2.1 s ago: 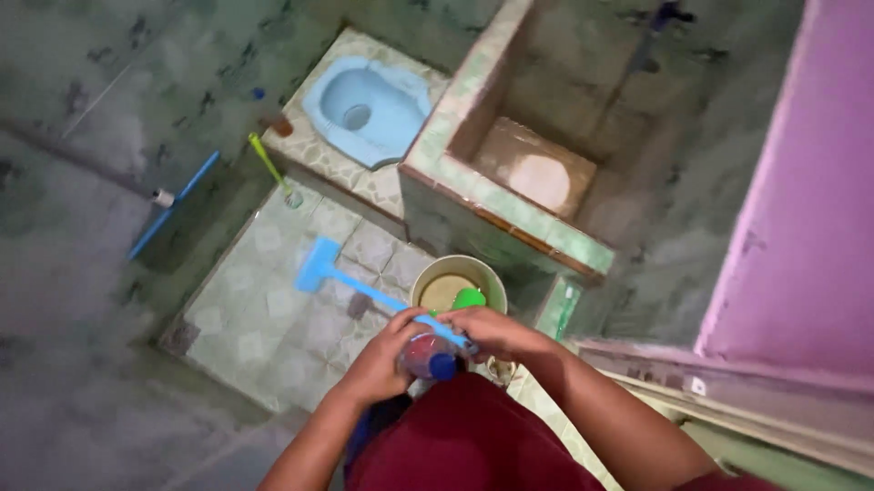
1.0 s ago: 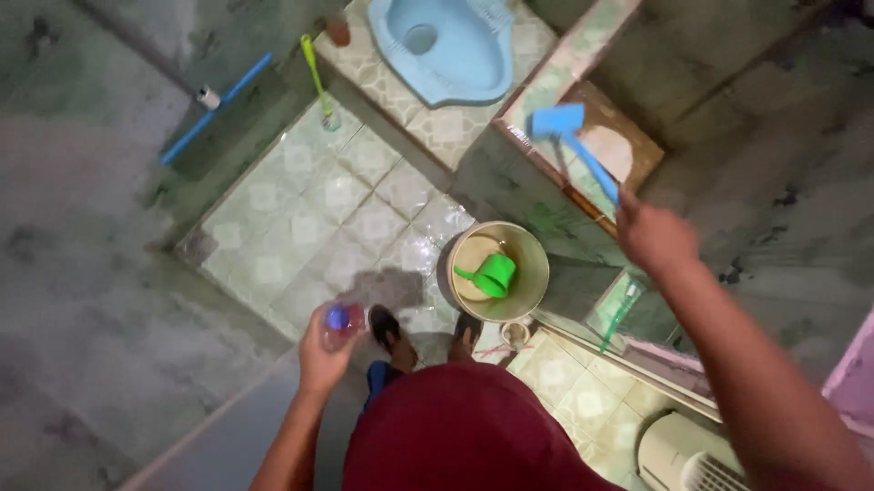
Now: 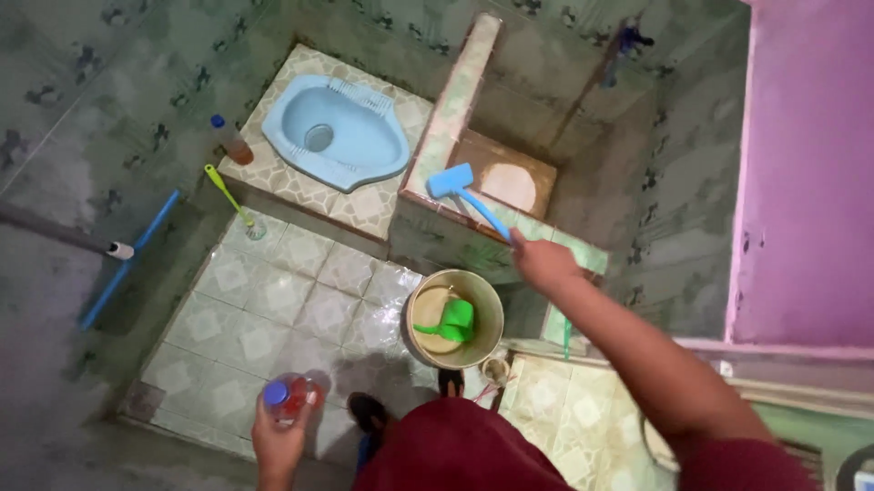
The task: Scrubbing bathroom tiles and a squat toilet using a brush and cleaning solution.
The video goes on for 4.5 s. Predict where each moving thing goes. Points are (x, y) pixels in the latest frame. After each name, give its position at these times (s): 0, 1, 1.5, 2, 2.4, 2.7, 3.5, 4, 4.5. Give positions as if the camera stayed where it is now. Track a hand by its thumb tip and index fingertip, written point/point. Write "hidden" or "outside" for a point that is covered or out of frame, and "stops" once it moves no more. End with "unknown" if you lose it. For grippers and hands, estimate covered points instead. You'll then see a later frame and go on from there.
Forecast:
blue long-handled scrub brush: (475, 203) (583, 254) (571, 264) (448, 218) (449, 153) (439, 201) (469, 90) (466, 126) (479, 80)
blue-capped plastic bottle of red cleaner: (288, 398) (266, 332) (307, 268) (243, 251) (212, 277) (187, 275) (210, 231) (220, 233) (225, 233)
left hand: (313, 398)/(283, 388) (287, 339)/(259, 323) (321, 276)/(312, 252) (258, 261)/(246, 241) (229, 288)/(214, 266) (209, 279)/(195, 269) (233, 228)/(209, 222) (242, 230)/(216, 223) (249, 232)/(231, 224)
right hand: (521, 248)/(518, 244) (596, 301)/(593, 319) (577, 322)/(579, 316) (466, 277)/(469, 255) (463, 205)/(467, 198) (459, 257)/(467, 241) (484, 120)/(493, 124) (495, 157)/(502, 166) (502, 117)/(507, 124)

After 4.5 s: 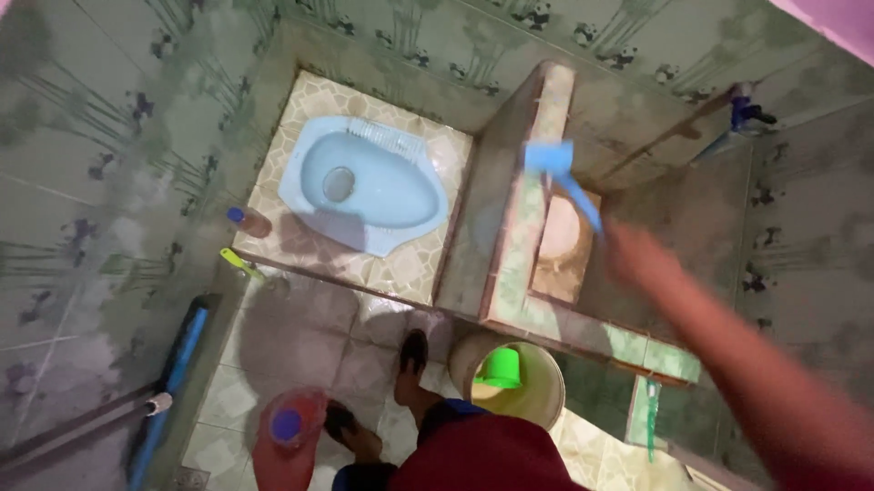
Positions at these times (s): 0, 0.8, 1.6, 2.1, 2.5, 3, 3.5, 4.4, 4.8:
blue long-handled scrub brush: (571, 187) (572, 203) (568, 221) (570, 225) (594, 136) (557, 269) (535, 309) (552, 363) (551, 367)
blue-capped plastic bottle of red cleaner: (295, 419) (307, 421) (307, 418) (307, 415) (322, 361) (293, 338) (296, 274) (464, 266) (461, 278)
right hand: (606, 244)/(606, 243) (610, 261)/(613, 264) (592, 283)/(596, 276) (594, 295)/(598, 271) (617, 201)/(608, 186) (596, 351)/(595, 304) (550, 402)/(559, 368) (534, 452)/(549, 438) (537, 454)/(548, 441)

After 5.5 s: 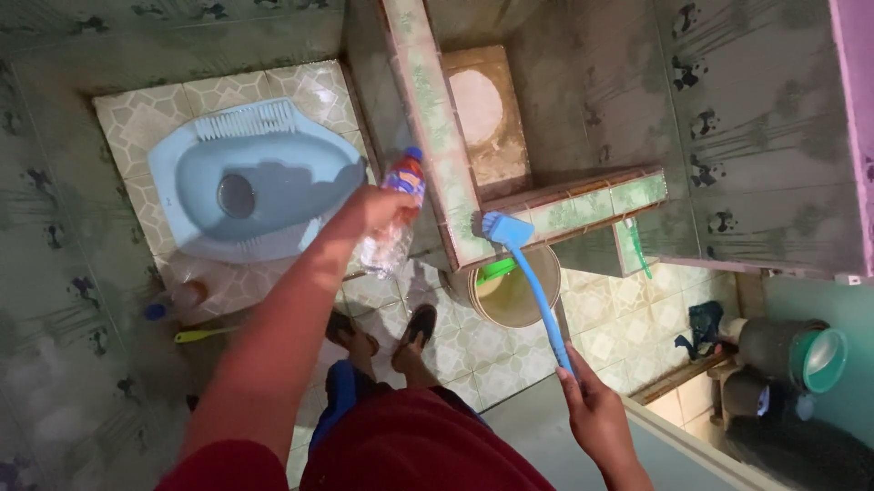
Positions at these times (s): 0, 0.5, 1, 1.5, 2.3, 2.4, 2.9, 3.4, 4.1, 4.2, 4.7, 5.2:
blue long-handled scrub brush: (535, 285) (536, 287) (503, 270) (509, 293) (529, 295) (528, 292) (546, 297) (548, 298) (543, 313) (540, 310) (521, 299) (488, 300)
blue-capped plastic bottle of red cleaner: (393, 214) (384, 237) (366, 224) (338, 284) (295, 299) (299, 299) (320, 294) (318, 303) (358, 307) (351, 305) (310, 309) (282, 316)
left hand: (419, 203)/(412, 210) (401, 230)/(385, 241) (382, 227)/(369, 236) (352, 292)/(336, 280) (312, 311)/(295, 293) (315, 314)/(301, 295) (338, 303)/(323, 289) (334, 312)/(318, 295) (369, 325)/(349, 316) (360, 325)/(345, 312) (324, 323)/(308, 309) (297, 330)/(283, 314)
right hand: (562, 371)/(565, 345) (563, 372)/(564, 345) (545, 361)/(545, 325) (546, 388)/(550, 350) (555, 381)/(558, 356) (556, 378)/(558, 353) (568, 378)/(569, 356) (570, 381)/(574, 358) (563, 398)/(566, 375) (562, 398)/(564, 374) (555, 385)/(553, 354) (520, 376)/(516, 347)

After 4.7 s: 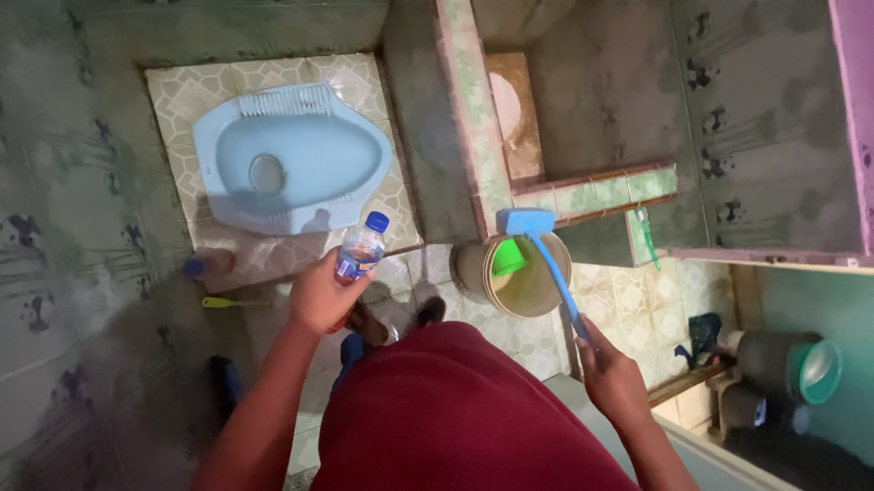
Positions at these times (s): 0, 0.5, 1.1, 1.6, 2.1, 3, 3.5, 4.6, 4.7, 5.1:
blue long-handled scrub brush: (552, 266) (522, 263) (490, 96) (473, 75) (478, 81) (492, 131) (470, 32) (461, 3) outside (471, 10)
blue-capped plastic bottle of red cleaner: (356, 262) (332, 264) (319, 271) (317, 274) (316, 273) (317, 263) (315, 274) (358, 254) stops
left hand: (371, 275)/(354, 264) (348, 276)/(331, 266) (340, 295)/(313, 288) (336, 296)/(312, 292) (339, 293)/(311, 294) (339, 285)/(313, 276) (336, 293)/(308, 299) (376, 266)/(355, 273) stops
right hand: (583, 344)/(580, 318) (552, 330)/(546, 308) (535, 160)/(533, 144) (514, 143)/(511, 129) (515, 151)/(511, 124) (540, 203)/(524, 167) (519, 92)/(507, 62) (508, 61)/(501, 38) (489, 35)/outside (527, 59)/(522, 54)

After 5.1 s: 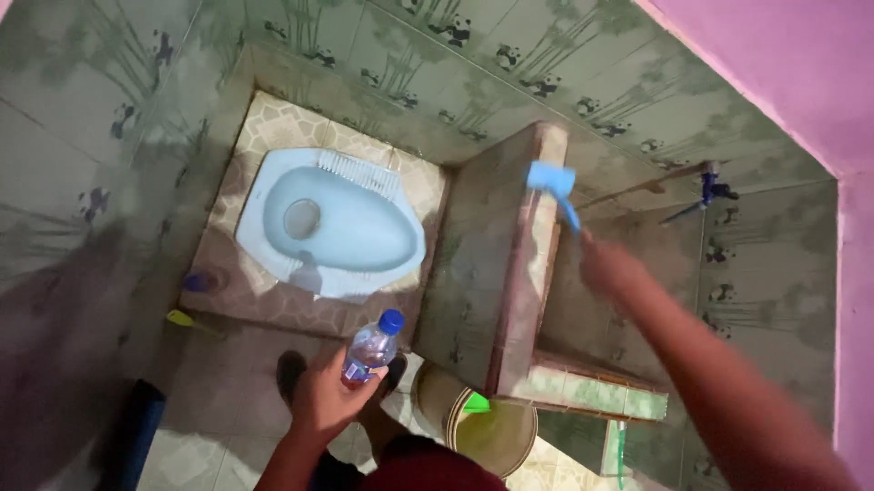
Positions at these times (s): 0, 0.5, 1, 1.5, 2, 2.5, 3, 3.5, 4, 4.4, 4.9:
blue long-handled scrub brush: (563, 200) (559, 197) (563, 299) (565, 236) (558, 253) (546, 419) (555, 368) (635, 395) (621, 395) (625, 362) (589, 317)
blue-capped plastic bottle of red cleaner: (370, 351) (377, 359) (376, 366) (412, 362) (433, 371) (401, 400) (386, 425) (573, 281) (581, 247) (565, 248) (592, 256)
left hand: (382, 374)/(355, 372) (391, 382)/(371, 373) (387, 395)/(361, 390) (426, 388)/(404, 371) (445, 390)/(429, 363) (422, 419)/(399, 389) (414, 427)/(393, 417) (592, 273)/(575, 277) (600, 242)/(585, 245) (587, 242)/(568, 244) (615, 255)/(588, 250)
right hand: (592, 261)/(587, 252) (591, 255)/(581, 227) (594, 374)/(584, 330) (586, 311)/(569, 287) (562, 333)/(561, 289) outside/(559, 460) (544, 430)/(553, 402) (611, 455)/(611, 438) (611, 445)/(602, 434) (616, 419)/(609, 406) (586, 376)/(578, 373)

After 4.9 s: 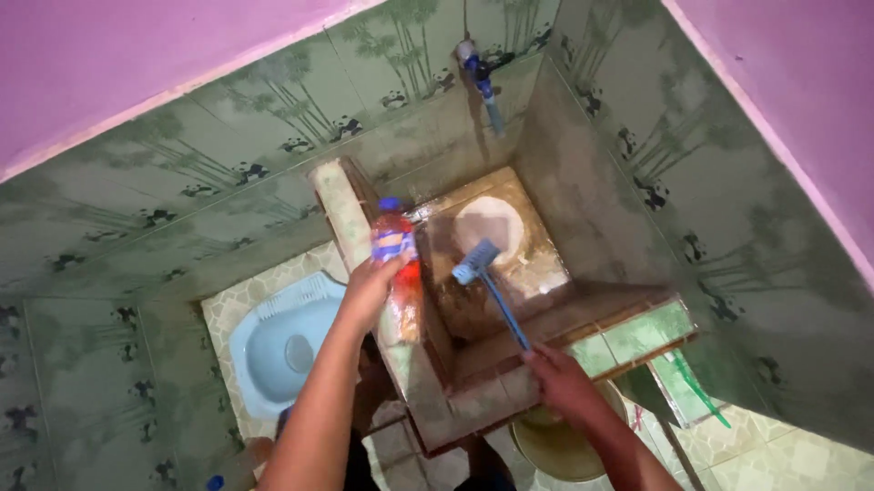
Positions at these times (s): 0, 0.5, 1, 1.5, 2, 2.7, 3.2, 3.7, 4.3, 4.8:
blue long-handled scrub brush: (494, 293) (458, 246) (459, 175) (477, 310) (449, 237) (408, 146) (414, 168) (449, 197) (475, 183) (499, 160)
blue-capped plastic bottle of red cleaner: (397, 267) (326, 252) (315, 227) (313, 216) (317, 233) (304, 232) (335, 223) (344, 237) (341, 245) (332, 251)
left hand: (408, 253)/(406, 256) (349, 251)/(333, 248) (330, 223)/(314, 224) (328, 212)/(313, 211) (341, 230)/(322, 228) (327, 231)/(300, 234) (356, 228)/(331, 226) (364, 239)/(338, 236) (363, 248)/(340, 248) (354, 257)/(337, 254)
right hand: (528, 360)/(524, 359) (500, 309)/(493, 294) (511, 221)/(523, 219) (518, 363)/(516, 358) (500, 284)/(492, 263) (451, 192)/(452, 174) (449, 195)/(455, 183) (472, 214)/(473, 218) (487, 205)/(485, 209) (506, 206)/(508, 211)

